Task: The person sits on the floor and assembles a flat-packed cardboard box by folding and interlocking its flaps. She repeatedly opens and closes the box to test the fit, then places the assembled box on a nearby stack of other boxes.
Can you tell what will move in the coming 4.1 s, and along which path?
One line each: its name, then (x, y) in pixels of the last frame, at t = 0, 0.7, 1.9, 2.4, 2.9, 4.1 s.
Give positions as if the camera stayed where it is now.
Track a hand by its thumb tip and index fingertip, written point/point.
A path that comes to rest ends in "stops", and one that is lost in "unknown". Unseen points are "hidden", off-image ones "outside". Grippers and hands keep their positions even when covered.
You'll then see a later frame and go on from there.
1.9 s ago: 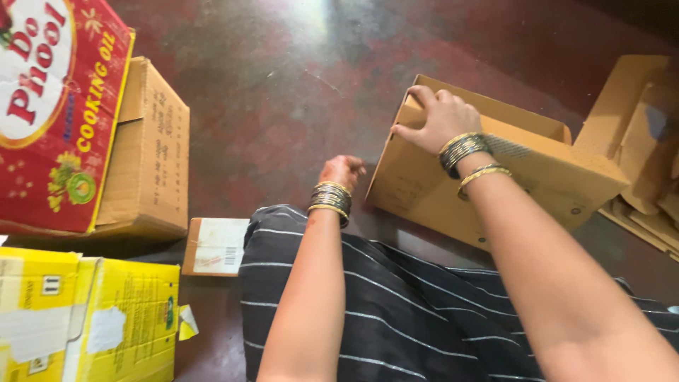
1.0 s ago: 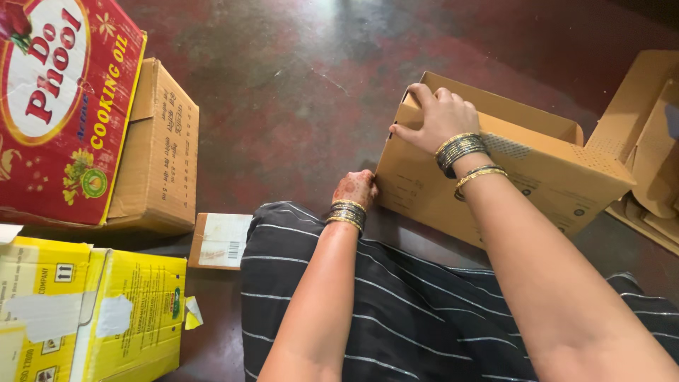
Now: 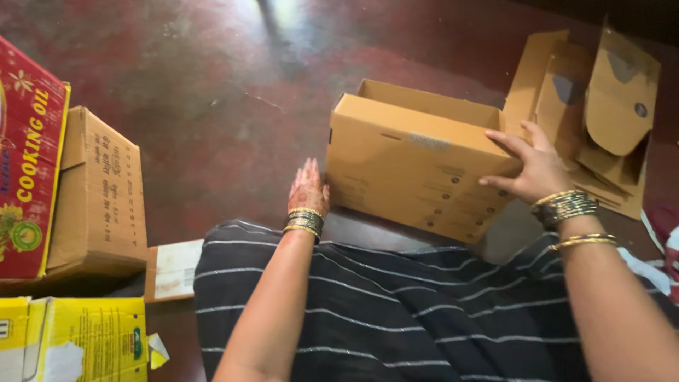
brown cardboard mailer box: (419, 161) (395, 157) (390, 153) (390, 152) (389, 152) (420, 134)
left hand: (327, 184)/(314, 153) (469, 182)/(484, 110) (468, 178)/(476, 120) (470, 179)/(478, 120) (467, 178)/(475, 119) (424, 199)/(448, 136)
right hand: (482, 189)/(490, 134) (495, 183)/(501, 128) (463, 215)/(463, 205) (457, 216)/(472, 175) (463, 215)/(484, 161) (457, 214)/(462, 176)

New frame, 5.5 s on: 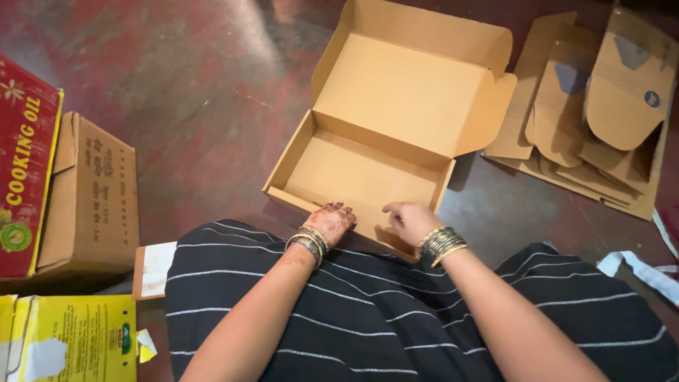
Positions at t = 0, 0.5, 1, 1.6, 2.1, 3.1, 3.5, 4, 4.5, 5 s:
brown cardboard mailer box: (384, 136) (382, 129) (383, 127) (383, 124) (383, 130) (396, 146) (395, 146) (394, 148) (404, 142) (406, 140)
left hand: (347, 224)/(352, 220) (359, 223)/(364, 214) (296, 167)/(278, 160) (297, 169)/(288, 176) (301, 157)/(299, 167) (310, 145)/(308, 135) (308, 147)/(306, 128) (303, 152)/(311, 127) (309, 148)/(306, 131) (310, 143)/(307, 136)
right hand: (394, 218)/(387, 210) (370, 212)/(370, 200) (370, 209)/(367, 200) (366, 199)/(371, 188) (359, 189)/(351, 180) (321, 161)/(321, 149) (321, 162)/(321, 142) (317, 155)/(318, 131) (320, 160)/(323, 143) (322, 166)/(324, 147)

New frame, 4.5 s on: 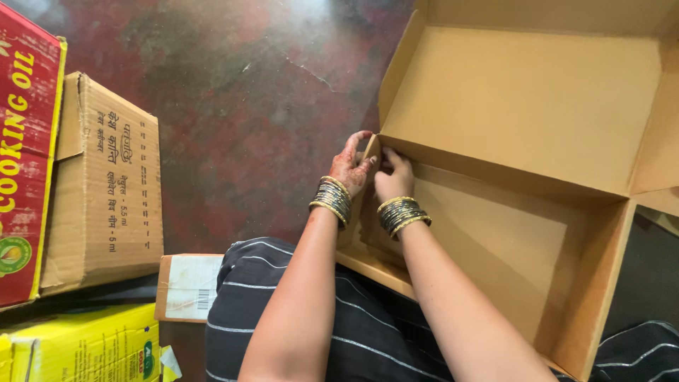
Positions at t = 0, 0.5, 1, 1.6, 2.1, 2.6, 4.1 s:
brown cardboard mailer box: (504, 170) (505, 165) (487, 162) (492, 141) (464, 125) stops
left hand: (372, 159)/(369, 135) (373, 154)/(367, 141) (377, 153)/(370, 137) (371, 170)/(363, 158) (361, 167)/(359, 156) (364, 171)/(356, 155) (353, 228)/(339, 226)
right hand: (380, 171)/(385, 148) (379, 177)/(385, 152) (367, 241)/(370, 231) (406, 187)/(399, 179) (409, 302)/(384, 287) (401, 283)/(403, 237) (361, 211)/(352, 215)

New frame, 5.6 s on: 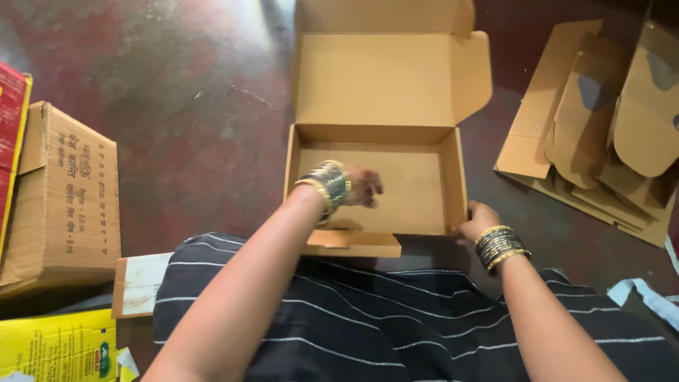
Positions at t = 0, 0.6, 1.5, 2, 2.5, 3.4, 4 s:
brown cardboard mailer box: (377, 129) (354, 134) (381, 136) (380, 136) (372, 133) (368, 136) (370, 143)
left hand: (371, 207)/(375, 192) (435, 217)/(432, 210) (445, 238)/(438, 226) (453, 244)/(443, 232) (460, 238)/(440, 233) (430, 228)/(421, 231) (487, 218)/(484, 170)
right hand: (455, 230)/(458, 211) (466, 227)/(449, 200) (463, 246)/(464, 214) (467, 244)/(462, 223) (463, 242)/(454, 219) (463, 213)/(458, 213) (507, 186)/(464, 196)

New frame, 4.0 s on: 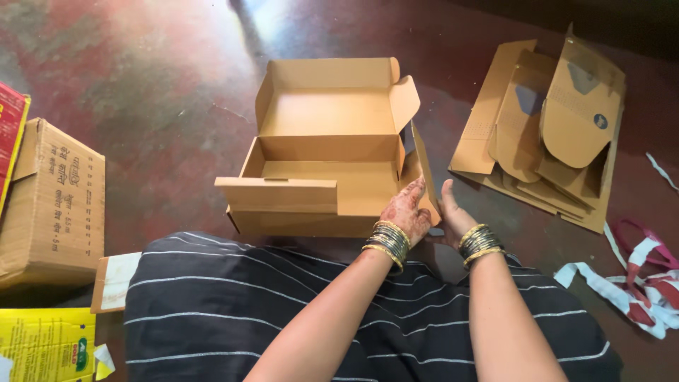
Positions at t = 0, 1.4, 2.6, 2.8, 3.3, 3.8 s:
brown cardboard mailer box: (331, 146) (328, 148) (337, 144) (343, 143) (340, 133) (344, 136)
left hand: (430, 208)/(427, 166) (414, 248)/(414, 221) (409, 231)/(414, 221) (357, 166)/(369, 167) (249, 165)/(242, 167) (262, 155)/(258, 176)
right hand: (451, 181)/(422, 195) (455, 199)/(455, 171) (416, 202)/(410, 190) (420, 187)/(413, 180) (317, 171)/(315, 169) (290, 156)/(289, 153)

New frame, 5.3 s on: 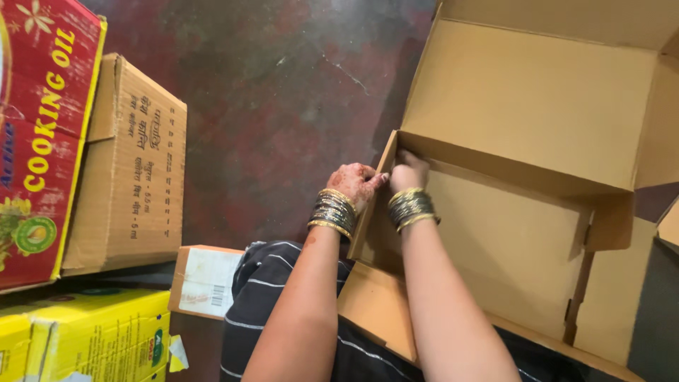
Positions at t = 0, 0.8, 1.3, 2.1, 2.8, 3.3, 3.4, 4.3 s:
brown cardboard mailer box: (515, 175) (510, 171) (507, 172) (503, 192) (508, 191) (505, 190) (508, 201) (562, 209)
left hand: (384, 175)/(375, 175) (386, 175)/(377, 176) (377, 170)/(380, 154) (356, 189)/(357, 159) (375, 215)/(376, 194) (364, 230)/(378, 192) (360, 223)/(379, 190) (399, 276)/(397, 230)
right hand: (399, 167)/(399, 151) (401, 168)/(398, 168) (401, 187)/(405, 185) (375, 235)/(381, 205) (351, 283)/(354, 262) (418, 328)/(416, 286) (456, 373)/(452, 324) outside

